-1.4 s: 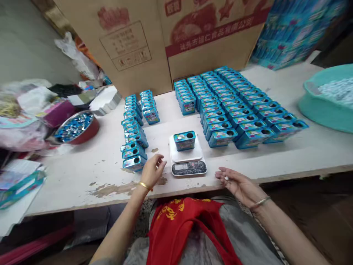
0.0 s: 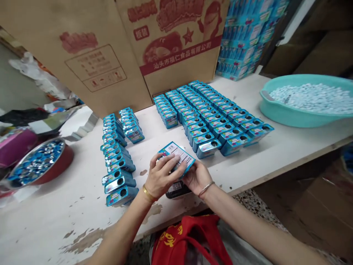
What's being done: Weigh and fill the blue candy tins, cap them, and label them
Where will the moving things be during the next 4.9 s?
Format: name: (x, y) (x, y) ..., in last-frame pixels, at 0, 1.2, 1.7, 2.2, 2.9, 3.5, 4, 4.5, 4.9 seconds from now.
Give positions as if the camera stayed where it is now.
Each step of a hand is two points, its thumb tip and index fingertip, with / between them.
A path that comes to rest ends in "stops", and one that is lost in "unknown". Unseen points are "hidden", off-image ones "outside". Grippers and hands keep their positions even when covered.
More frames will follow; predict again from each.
blue candy tin: (178, 158) (173, 158) (175, 159) (175, 159) (175, 158) (172, 122) (175, 124) stops
blue candy tin: (135, 135) (135, 135) (135, 135) (135, 135) (135, 135) (135, 135) (136, 137) (177, 160) (176, 161)
handful of white candies: hidden (202, 175) (216, 198) (218, 200) (207, 190) (213, 186) (214, 192) (223, 200) (228, 202)
left hand: (176, 167)/(186, 164) (175, 163)/(168, 152) (214, 203)/(215, 199) (212, 199)/(213, 200) (182, 164)/(176, 149) (174, 123)/(173, 115) (139, 137)/(139, 136) (181, 162)/(181, 159) (151, 156)/(149, 156)
right hand: (188, 159)/(185, 157) (199, 168)/(196, 167) (210, 189)/(203, 182) (213, 190)/(208, 183) (205, 182)/(200, 178) (210, 178)/(207, 174) (210, 184)/(206, 180) (217, 189)/(211, 185) (224, 193)/(218, 187)

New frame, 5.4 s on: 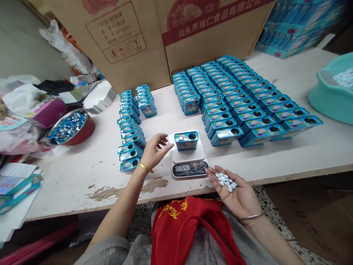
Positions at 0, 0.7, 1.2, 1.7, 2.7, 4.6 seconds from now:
handful of white candies: (226, 182) (206, 155) (203, 153) (216, 157) (227, 185) (221, 175)
left hand: (173, 145)/(169, 138) (184, 150)/(196, 149) (179, 150)/(189, 147) (185, 143)/(180, 135) (222, 185)/(222, 182) (239, 193)/(238, 195)
right hand: (224, 173)/(218, 167) (204, 146)/(203, 142) (202, 144)/(201, 139) (217, 150)/(213, 144) (223, 174)/(221, 169) (223, 172)/(220, 168)

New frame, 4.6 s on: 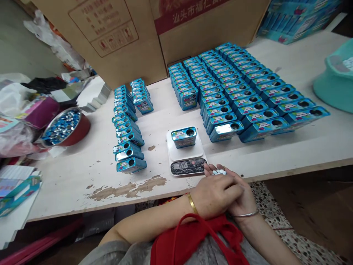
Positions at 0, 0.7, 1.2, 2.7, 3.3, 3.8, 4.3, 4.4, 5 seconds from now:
blue candy tin: (184, 137) (184, 137) (186, 99) (189, 104) stops
blue candy tin: (144, 105) (144, 105) (144, 105) (144, 105) (144, 105) (144, 105) (144, 105) (180, 139) (190, 108)
handful of white candies: (220, 174) (218, 177) (221, 170) (233, 182) (227, 180) (224, 177) (223, 174) (222, 172) (222, 168)
left hand: (238, 192)/(237, 194) (220, 173)/(219, 149) (187, 104)/(186, 97) (170, 126)/(168, 123) (166, 138)/(168, 133) (177, 136)/(177, 136) (189, 136)/(187, 124) (188, 136)/(185, 125) (179, 97)/(175, 88)
right hand: (222, 170)/(219, 166) (214, 167)/(214, 163) (219, 161)/(218, 157) (232, 172)/(228, 166) (226, 171)/(221, 164) (223, 168)/(219, 162) (222, 166)/(218, 160) (220, 164)/(217, 158) (219, 160)/(216, 154)

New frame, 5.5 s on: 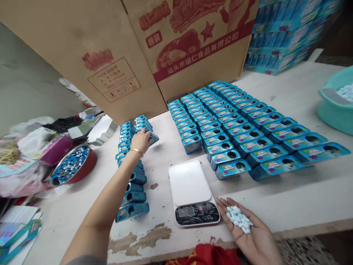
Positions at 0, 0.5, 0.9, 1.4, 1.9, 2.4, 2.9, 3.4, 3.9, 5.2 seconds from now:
blue candy tin: (150, 138) (191, 178) (190, 179) (190, 179) (190, 155) (196, 148) (199, 153) stops
blue candy tin: hidden (146, 133) (146, 133) (146, 133) (146, 133) (146, 133) (144, 132) (165, 176) (166, 179) (166, 179)
handful of white candies: (239, 219) (248, 231) (248, 251) (252, 259) (246, 235) (231, 200) (202, 193) (216, 210) (230, 247) (206, 242)
left hand: (152, 139)/(151, 138) (196, 183)/(193, 175) (244, 262)/(243, 251) outside (187, 162)/(187, 151) (194, 152)/(191, 140) (145, 133)/(145, 131) (166, 177)/(162, 175) (223, 263)/(220, 245) (202, 253)/(203, 251)
right hand: (236, 208)/(231, 199) (244, 218)/(238, 208) (239, 232)/(233, 223) (241, 240)/(233, 231) (242, 221)/(236, 212) (228, 190)/(223, 184) (199, 183)/(195, 180) (213, 201)/(207, 194) (223, 230)/(214, 219) (203, 229)/(195, 222)

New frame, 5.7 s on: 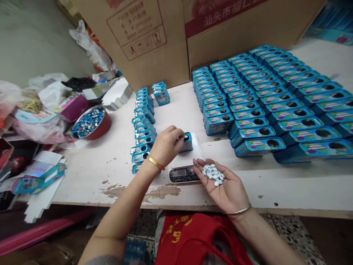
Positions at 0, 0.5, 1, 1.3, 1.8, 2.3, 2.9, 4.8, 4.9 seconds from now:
handful of white candies: (213, 174) (226, 194) (228, 203) (224, 197) (209, 166) (229, 177) (234, 189) hidden (230, 182)
left hand: (182, 137)/(184, 139) (221, 195)/(222, 185) (220, 197)/(222, 197) (221, 194)/(222, 192) (194, 149)/(197, 145) (172, 141)/(175, 136) (163, 149)/(165, 144) (161, 93)/(161, 90) (162, 93)/(163, 93)
right hand: (213, 164)/(210, 160) (219, 181)/(213, 171) (220, 188)/(214, 179) (214, 181)/(209, 174) (207, 156)/(202, 149) (228, 169)/(221, 160) (230, 173)/(224, 174) unknown

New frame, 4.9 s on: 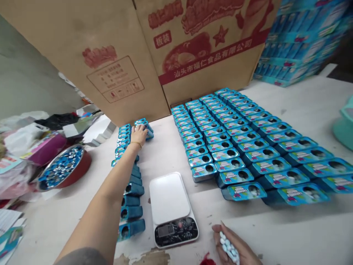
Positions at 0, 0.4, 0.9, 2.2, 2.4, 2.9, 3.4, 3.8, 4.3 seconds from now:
blue candy tin: (146, 132) (170, 192) (167, 197) stops
handful of white candies: (229, 249) (232, 258) outside (212, 259) (210, 260) (203, 240) outside outside outside
left hand: (147, 134)/(148, 132) (169, 193)/(169, 188) outside (204, 256)/(206, 253) (201, 253)/(203, 252) (168, 202)/(169, 201) outside outside (158, 229)/(155, 211)
right hand: (221, 225)/(214, 227) (222, 234)/(215, 234) (219, 254)/(210, 251) (200, 237)/(197, 226) (197, 233)/(195, 225) (198, 223)/(193, 216) (212, 240)/(205, 233) (221, 252)/(212, 243) (217, 248)/(211, 242)

